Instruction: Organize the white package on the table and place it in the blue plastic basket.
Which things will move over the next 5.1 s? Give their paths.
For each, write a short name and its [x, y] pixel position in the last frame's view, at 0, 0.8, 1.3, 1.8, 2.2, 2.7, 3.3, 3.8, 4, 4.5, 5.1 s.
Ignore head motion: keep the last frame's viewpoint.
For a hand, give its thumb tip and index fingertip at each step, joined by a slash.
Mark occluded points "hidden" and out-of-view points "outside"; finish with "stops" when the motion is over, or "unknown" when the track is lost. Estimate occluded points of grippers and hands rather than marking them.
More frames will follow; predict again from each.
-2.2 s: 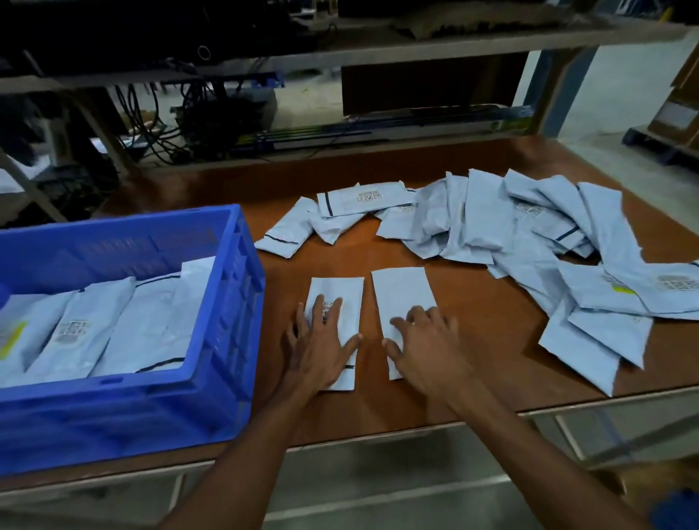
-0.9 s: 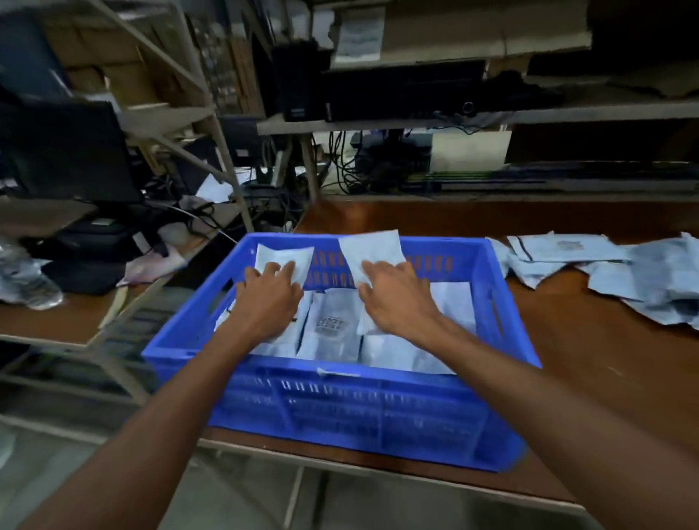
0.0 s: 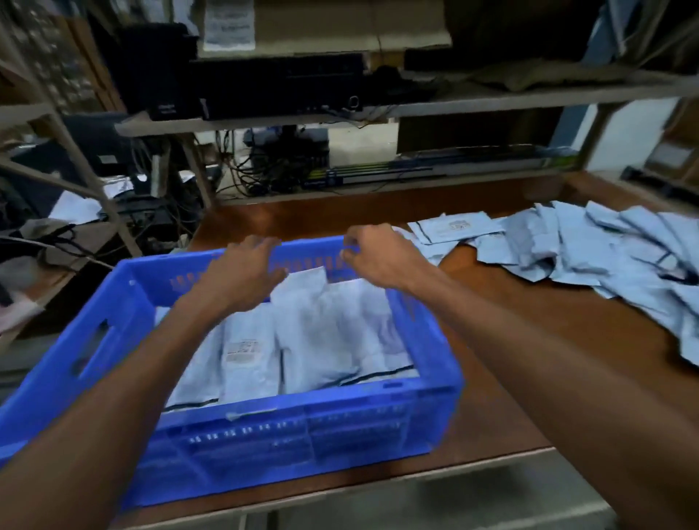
white package: hidden [396, 250] [404, 260] [454, 318] [456, 337] [446, 341] [473, 224] [247, 316] [252, 342] [246, 352] [247, 343]
white package: [455, 226] [463, 224] [464, 238] [528, 288] [519, 320] [499, 327] [520, 219] [351, 279] [368, 313] [371, 334] [373, 333]
white package: [437, 250] [437, 250] [440, 266] [506, 302] [581, 343] [554, 342] stops
left hand: [282, 272]/[275, 243] [424, 270]/[407, 248] [433, 279]/[418, 261] [493, 349]/[468, 322] [495, 356]/[470, 326] [482, 345]/[455, 321] [510, 227]/[487, 194] [267, 302]/[254, 270] [280, 347]/[262, 312] [285, 324]/[265, 290] [584, 319]/[559, 314]
right hand: [344, 251]/[348, 248] [451, 242]/[452, 224] [440, 263]/[434, 252] [544, 340]/[530, 337] [538, 350]/[537, 358] [506, 326]/[495, 303] [528, 227]/[517, 198] [358, 298]/[339, 262] [363, 325]/[346, 290] [357, 322]/[343, 294] [601, 302]/[586, 288]

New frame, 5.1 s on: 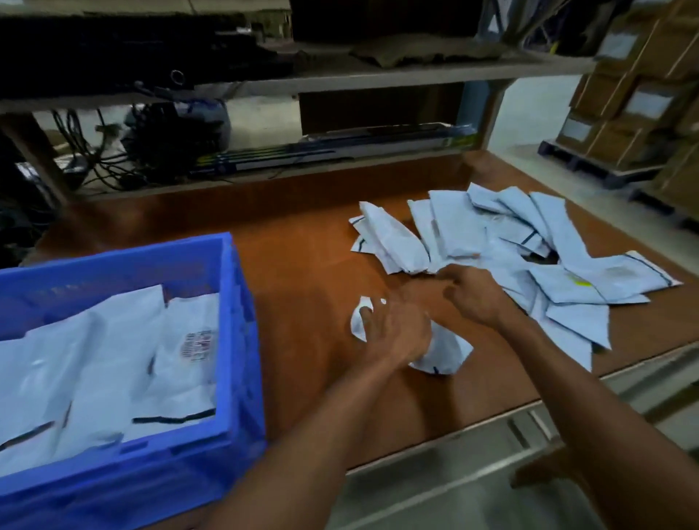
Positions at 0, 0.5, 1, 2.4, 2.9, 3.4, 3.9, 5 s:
white package: [413, 337] [384, 359] [336, 351] [116, 230] outside outside outside outside
white package: [394, 237] [391, 234] [402, 296] [245, 229] [110, 352] [112, 365] stops
white package: [366, 232] [366, 232] [366, 232] [366, 232] [366, 232] [366, 232] [366, 232] [363, 272]
white package: [457, 223] [457, 223] [457, 223] [457, 223] [457, 223] [457, 223] [457, 223] [424, 261]
white package: [426, 233] [426, 233] [426, 233] [426, 233] [426, 233] [426, 233] [426, 233] [407, 278]
left hand: [422, 317]/[407, 311] [407, 332]/[367, 301] [367, 328]/[350, 301] [130, 230]/[118, 206] outside outside [301, 263]/[293, 229] [387, 303]/[381, 284]
right hand: [448, 294]/[439, 279] [389, 254]/[392, 228] [395, 329]/[396, 314] [220, 228]/[214, 184] [63, 361]/[77, 320] [55, 373]/[96, 338] [370, 264]/[371, 253] [429, 299]/[423, 279]

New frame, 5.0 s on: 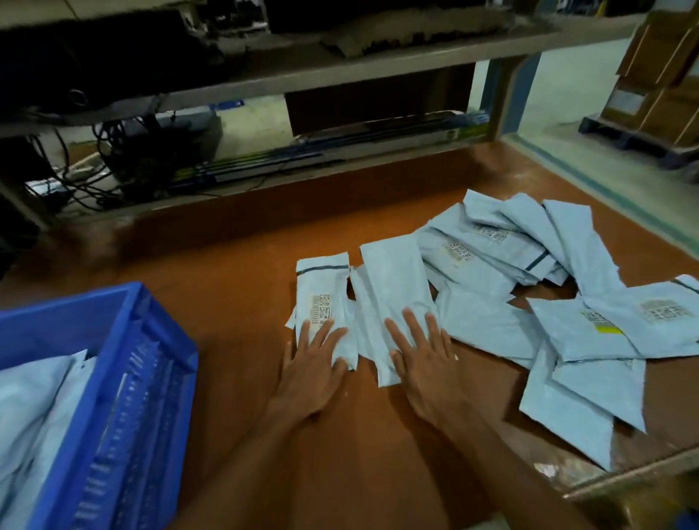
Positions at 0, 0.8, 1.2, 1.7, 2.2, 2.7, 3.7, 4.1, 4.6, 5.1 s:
white package: [323, 309] [296, 388] [294, 399] [133, 292] outside outside outside outside stops
white package: [399, 295] [392, 364] [391, 368] [320, 253] outside [45, 430] [51, 444] stops
white package: [336, 360] [336, 360] [336, 360] [336, 360] [336, 360] [336, 360] [335, 375] [293, 430] [297, 438] [52, 364]
white package: [369, 322] [351, 410] [351, 410] [351, 410] [351, 410] [351, 410] [398, 382] [383, 417] [385, 427] [232, 359]
left hand: [345, 353]/[343, 325] [315, 405]/[310, 377] [313, 410]/[309, 393] [139, 327]/[128, 265] outside outside [356, 368]/[334, 340] [296, 405]/[321, 374] [331, 433]/[322, 395] [101, 345]/[113, 292]
right hand: [396, 349]/[392, 321] [373, 385]/[381, 348] [367, 388]/[380, 349] [283, 316]/[299, 253] outside outside/[44, 414] [390, 423]/[394, 377] [361, 442]/[373, 396] [350, 441]/[354, 390] [223, 357]/[224, 297]

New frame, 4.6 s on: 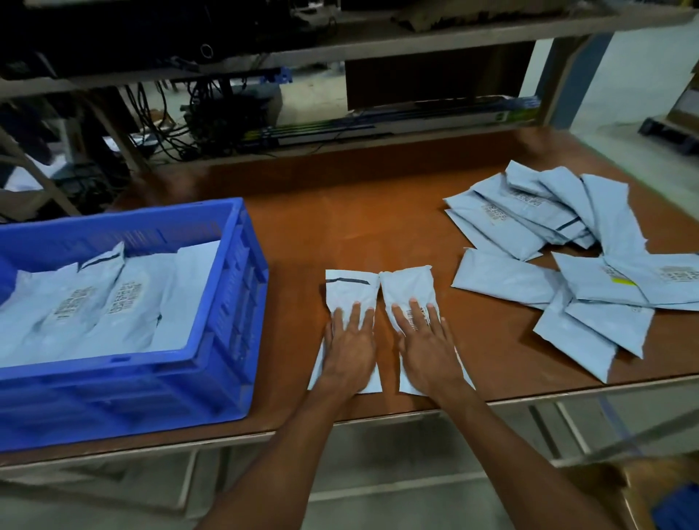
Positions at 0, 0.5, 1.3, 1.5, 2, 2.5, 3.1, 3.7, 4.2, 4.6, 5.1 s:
white package: [349, 330] [235, 206] outside [5, 322] outside stops
white package: [421, 328] [332, 229] [111, 298] [130, 302] stops
white package: [506, 278] [506, 278] [506, 278] [506, 278] [506, 278] [506, 278] [482, 279] [385, 315] [349, 322] [348, 322] [331, 269]
white package with yellow mark: [603, 280] [603, 280] [603, 280] [603, 280] [603, 280] [603, 280] [603, 280] [479, 278] [428, 303] [423, 302] [396, 263]
white package: [575, 339] hidden hidden hidden hidden hidden [553, 327] [507, 364] [515, 363] stops
white package: [615, 323] [615, 323] [615, 323] [615, 323] [615, 323] [615, 323] [598, 310] [512, 299] [493, 292] stops
left hand: [376, 329]/[370, 305] [253, 204]/[255, 178] [30, 307]/[39, 278] [43, 318]/[50, 287] [45, 263]/[44, 234] [439, 269]/[433, 240] [492, 300]/[504, 275] [410, 327]/[391, 287] [382, 319]/[361, 284] [378, 312]/[367, 285] [341, 261]/[338, 232]
right hand: [394, 329]/[397, 303] [326, 226]/[329, 188] [82, 297]/[117, 272] [96, 304]/[116, 273] [96, 266]/[115, 238] [490, 269]/[494, 250] [534, 319]/[555, 284] [460, 323]/[465, 306] [424, 310]/[426, 291] [405, 307]/[410, 284] [389, 265]/[391, 239]

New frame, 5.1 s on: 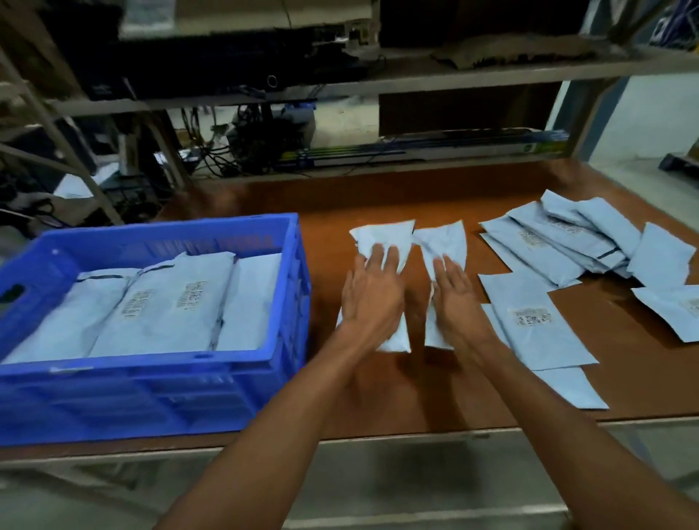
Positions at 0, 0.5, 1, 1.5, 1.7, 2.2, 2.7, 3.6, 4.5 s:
white package: [378, 284] [144, 262] [155, 305] [146, 297] [146, 297] hidden hidden hidden hidden
white package with yellow mark: [444, 282] [213, 233] [250, 299] [242, 301] stops
white package: [562, 386] [562, 386] [562, 386] [562, 386] [562, 386] [530, 362] [456, 329] [406, 316] [50, 318]
white package: [535, 319] [535, 319] [535, 319] [535, 319] [535, 319] [530, 313] [524, 344] [497, 321] [137, 301]
left hand: [395, 276]/[391, 249] [135, 252]/[138, 233] [150, 311]/[171, 291] [324, 255]/[318, 224] [483, 314]/[472, 281] [558, 374]/[510, 314] [459, 344]/[457, 322] [432, 324]/[427, 306] [75, 310]/[90, 293]
right hand: [437, 283]/[437, 258] [211, 227]/[216, 204] [248, 317]/[250, 304] [388, 230]/[389, 215] [535, 312]/[537, 313] [550, 330]/[542, 311] [526, 355]/[530, 340] [479, 316]/[473, 298] [72, 300]/[119, 299]

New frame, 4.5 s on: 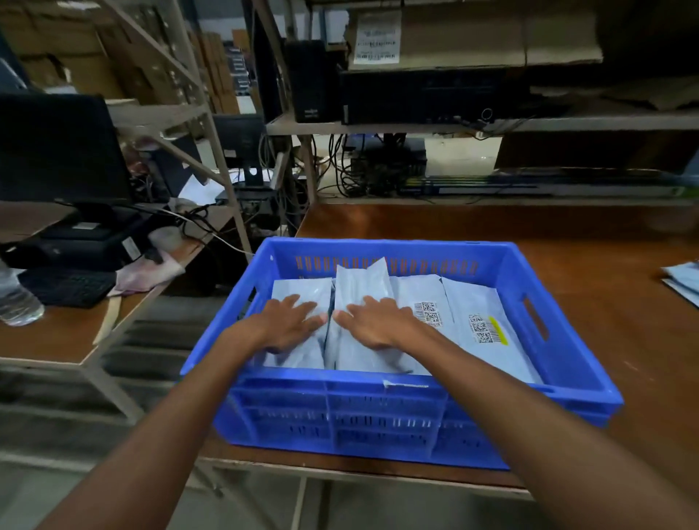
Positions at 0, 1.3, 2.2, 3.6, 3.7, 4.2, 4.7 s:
white package: outside outside outside [605, 365] [599, 365] [600, 235] [417, 299]
white package: outside outside outside outside outside outside [503, 295]
white package: outside outside hidden [624, 384] [630, 374] stops
left hand: [320, 318]/[315, 302] outside outside [648, 381]/[606, 351] [641, 385]/[600, 358] [653, 252]/[619, 215] [449, 303]/[417, 297]
right hand: [336, 309]/[351, 311] outside outside outside/[660, 360] outside/[662, 356] outside/[679, 215] [478, 294]/[476, 270]

